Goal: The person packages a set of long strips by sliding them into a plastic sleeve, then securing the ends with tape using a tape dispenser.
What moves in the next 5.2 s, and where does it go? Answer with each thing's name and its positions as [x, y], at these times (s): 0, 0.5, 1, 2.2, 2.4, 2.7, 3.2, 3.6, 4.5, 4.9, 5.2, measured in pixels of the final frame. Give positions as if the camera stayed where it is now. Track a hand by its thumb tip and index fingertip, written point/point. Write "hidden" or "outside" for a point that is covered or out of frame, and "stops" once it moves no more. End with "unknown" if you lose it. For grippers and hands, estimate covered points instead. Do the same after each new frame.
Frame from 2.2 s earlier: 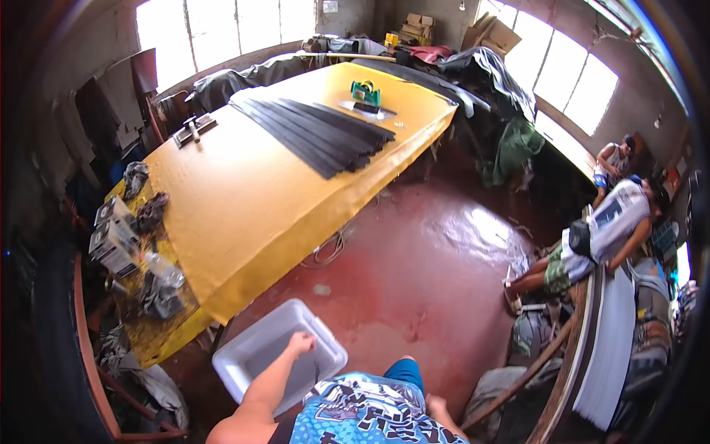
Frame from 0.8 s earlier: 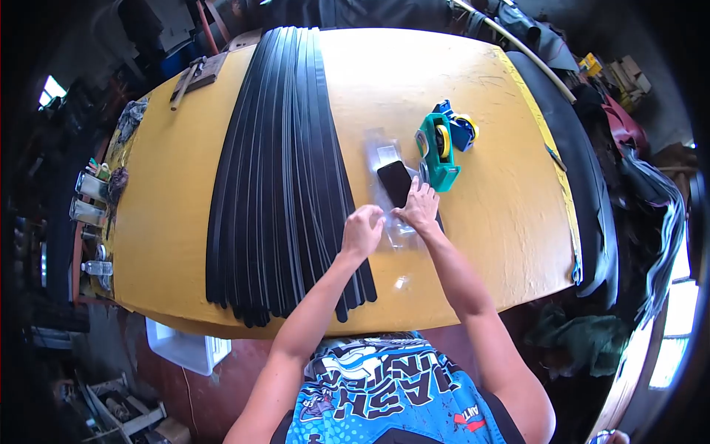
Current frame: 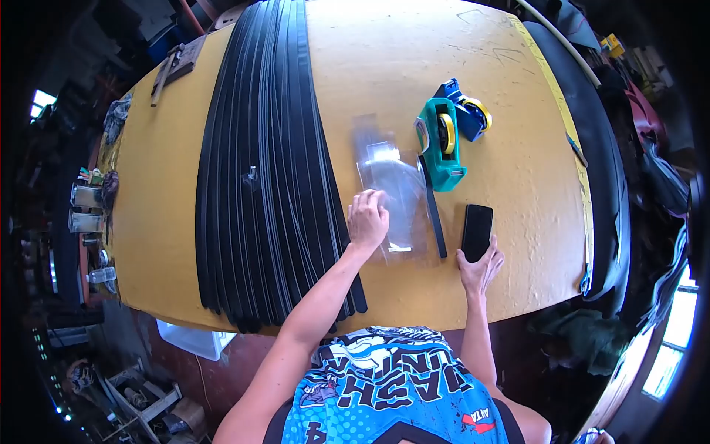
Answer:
stack of clear plastic sleeves: [394, 211] [387, 208] [377, 208] [347, 231] [343, 236] [344, 237] [353, 242] [345, 238] [322, 236] [325, 230] [323, 230]
clear plastic sleeve: [369, 144] [369, 144] [369, 144] [369, 144] [369, 144] [369, 144] [369, 144] [369, 144] [369, 144] [367, 153] [362, 161]
left hand: [385, 207]/[378, 190] [394, 186]/[379, 182] [376, 199]/[379, 195] [346, 196]/[357, 205] [343, 201]/[356, 215] [343, 204]/[360, 206] [339, 209]/[365, 212] [342, 218]/[359, 217] [322, 220]/[330, 210] [321, 213]/[331, 205] [318, 213]/[328, 205]
right hand: [461, 253]/[495, 236] [390, 209]/[411, 190] [391, 231]/[400, 214] [385, 222]/[383, 217] [384, 220]/[384, 217] [396, 226]/[397, 224] [362, 220]/[363, 218] [354, 246]/[370, 226] [366, 175]/[374, 170] [352, 161]/[381, 132] [350, 170]/[379, 139]

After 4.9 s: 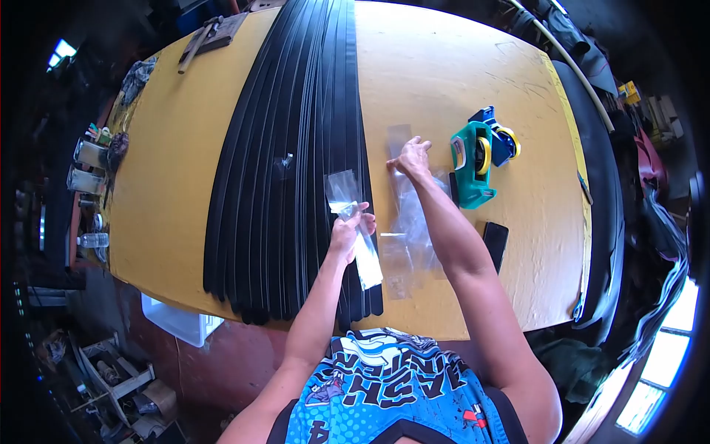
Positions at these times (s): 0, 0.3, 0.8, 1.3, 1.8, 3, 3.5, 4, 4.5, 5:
stack of clear plastic sleeves: [355, 229] [353, 228] [344, 221] [340, 168] [357, 230] [375, 287] [359, 274] [370, 277] [369, 289] [360, 286]
clear plastic sleeve: [402, 161] [396, 167] [386, 178] [372, 158] [351, 176] hidden hidden hidden hidden hidden
left hand: [356, 211]/[367, 205] [353, 210]/[363, 204] [344, 200]/[353, 193] [313, 140]/[350, 144] [365, 198]/[370, 184] [368, 243]/[373, 218] [364, 253]/[375, 246] [351, 251]/[381, 251] [343, 263]/[379, 265] [358, 267]/[371, 262]
right hand: [389, 165]/[421, 143] [387, 174]/[417, 149] [379, 178]/[387, 172] [370, 161]/[368, 145] [349, 175]/[360, 167] [376, 315]/[365, 305] [424, 269]/[433, 268] [402, 274]/[406, 246] [394, 280]/[391, 256] [376, 296]/[375, 284]

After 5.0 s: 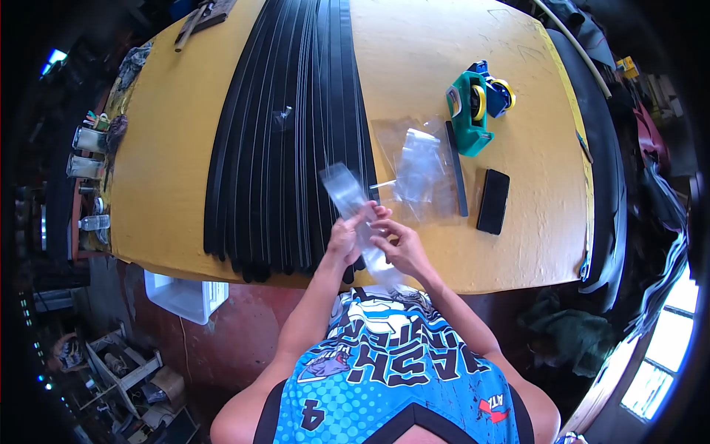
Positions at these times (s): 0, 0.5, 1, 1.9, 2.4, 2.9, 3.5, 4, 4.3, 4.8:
stack of clear plastic sleeves: [362, 226] [344, 220] [356, 221] [350, 208] [369, 209] [369, 212] [345, 198] [353, 206] [348, 207] [360, 212]
clear plastic sleeve: hidden hidden hidden hidden hidden [415, 167] [415, 167] [408, 170] [400, 180] [414, 211]
left hand: [359, 205]/[373, 202] [333, 193]/[353, 196] [329, 212]/[371, 202] [348, 190]/[362, 187] [357, 184]/[381, 189] [353, 193]/[386, 194] [344, 180]/[358, 179] [352, 187]/[366, 187] [347, 186]/[360, 185] [357, 188]/[374, 196]
right hand: [379, 235]/[377, 225] [392, 173]/[389, 162] [372, 215]/[382, 200] [438, 171]/[437, 165] [424, 190]/[415, 184] [388, 203]/[398, 197] [424, 217]/[431, 214] [406, 153]/[426, 149] [398, 157]/[402, 155] [424, 200]/[416, 184]

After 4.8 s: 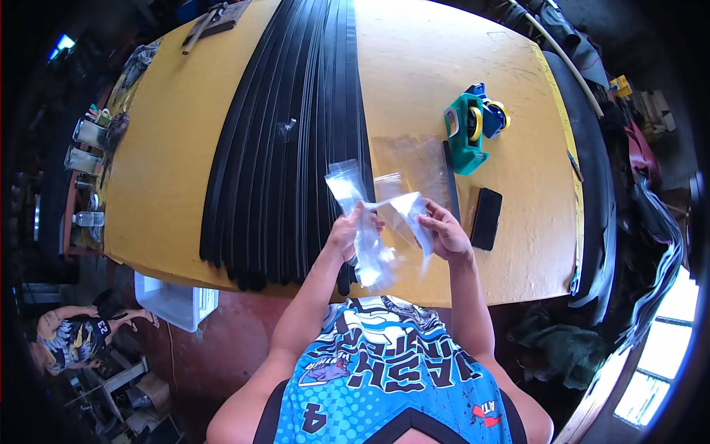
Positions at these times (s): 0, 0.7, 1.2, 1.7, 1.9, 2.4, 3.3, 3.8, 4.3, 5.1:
short black strip: [453, 185] [453, 185] [453, 185] [453, 185] [453, 185] [453, 185] [450, 175] [504, 177] [505, 189] [505, 189]
stack of clear plastic sleeves: [359, 225] [371, 230] [374, 210] [354, 203] [365, 211] [357, 216] [342, 222] stops
clear plastic sleeve: hidden hidden hidden hidden hidden [436, 187] [436, 187] [436, 187] [436, 187] [410, 179]
left hand: [358, 202]/[373, 210] [347, 206]/[386, 210] [385, 200]/[397, 194] [360, 185]/[368, 167] [369, 191]/[376, 176] [360, 197]/[365, 184] [342, 203]/[351, 194] [348, 201]/[356, 193] stops
right hand: [423, 215]/[415, 199] [385, 241]/[392, 212] [390, 256]/[381, 242] [403, 258]/[384, 240] [407, 256]/[389, 238] [405, 258]/[393, 248] [457, 195]/[464, 192] [499, 188]/[504, 188] [419, 190]/[449, 180] [401, 192]/[432, 177]

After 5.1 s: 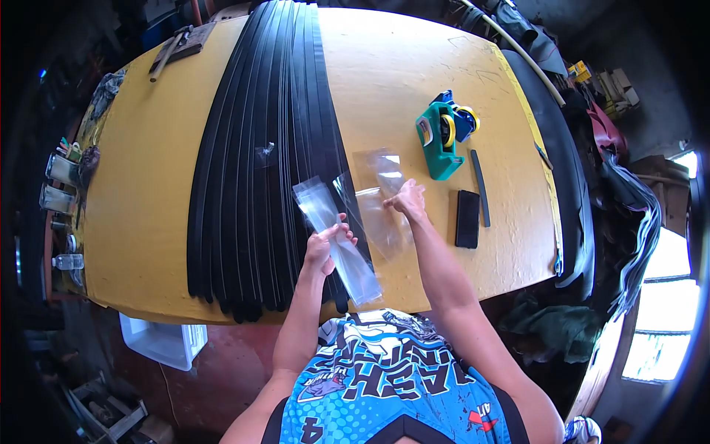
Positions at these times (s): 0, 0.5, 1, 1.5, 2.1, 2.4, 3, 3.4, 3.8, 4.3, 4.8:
stack of clear plastic sleeves: [336, 241] [337, 242] [337, 242] [347, 240] [356, 246] [331, 248] [328, 250] [347, 245] [333, 241] [329, 235] [346, 242]
clear plastic sleeve: [392, 191] [391, 191] [392, 191] [411, 207] hidden hidden hidden hidden hidden hidden hidden
clear plastic sleeve: [378, 222] [378, 222] [378, 222] [378, 222] [378, 222] [378, 222] [386, 216] [366, 245] [408, 279] [448, 241] [382, 242]
left hand: [337, 223]/[344, 215] [336, 224]/[344, 216] [338, 225]/[345, 217] [340, 215]/[356, 215] [333, 225]/[364, 221] [331, 230]/[341, 221] [327, 231]/[336, 224] [339, 221]/[354, 219] [342, 221]/[337, 213] [337, 215]/[334, 213] [357, 221]/[360, 227]
right hand: [385, 205]/[412, 186] [386, 205]/[411, 187] [388, 204]/[411, 191] [399, 188]/[404, 173] [356, 257]/[367, 218] [376, 217]/[390, 208] [383, 196]/[384, 185] [373, 250]/[371, 223] [392, 259]/[389, 256] [440, 237]/[439, 237] [379, 243]/[377, 239]

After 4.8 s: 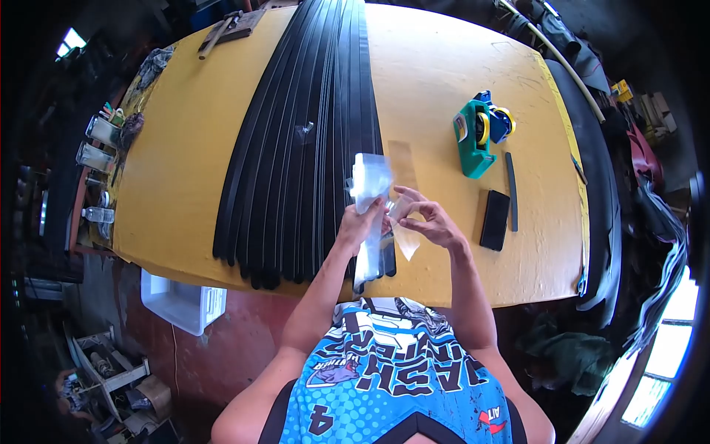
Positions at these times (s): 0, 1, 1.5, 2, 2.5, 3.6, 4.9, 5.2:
stack of clear plastic sleeves: [369, 220] [366, 223] [366, 223] [365, 220] [370, 222] [354, 223] [365, 224] [379, 229]
clear plastic sleeve: [404, 224] [399, 233] [400, 219] [398, 211] hidden hidden hidden hidden
clear plastic sleeve: [404, 178] [404, 178] [404, 178] [404, 178] [404, 178] [404, 178] [418, 218] hidden
left hand: [382, 200]/[385, 208] [379, 202]/[381, 206] [383, 210]/[383, 210] [355, 187]/[379, 202] [330, 189]/[380, 193] [359, 208]/[362, 194] [350, 191]/[379, 206] [370, 200]/[391, 199]
right hand: [400, 223]/[399, 220] [397, 224]/[400, 226] [398, 223]/[402, 218] [400, 203]/[398, 182] [380, 206]/[392, 192] [404, 201]/[425, 196] [398, 193]/[411, 163] [377, 219]/[403, 177]

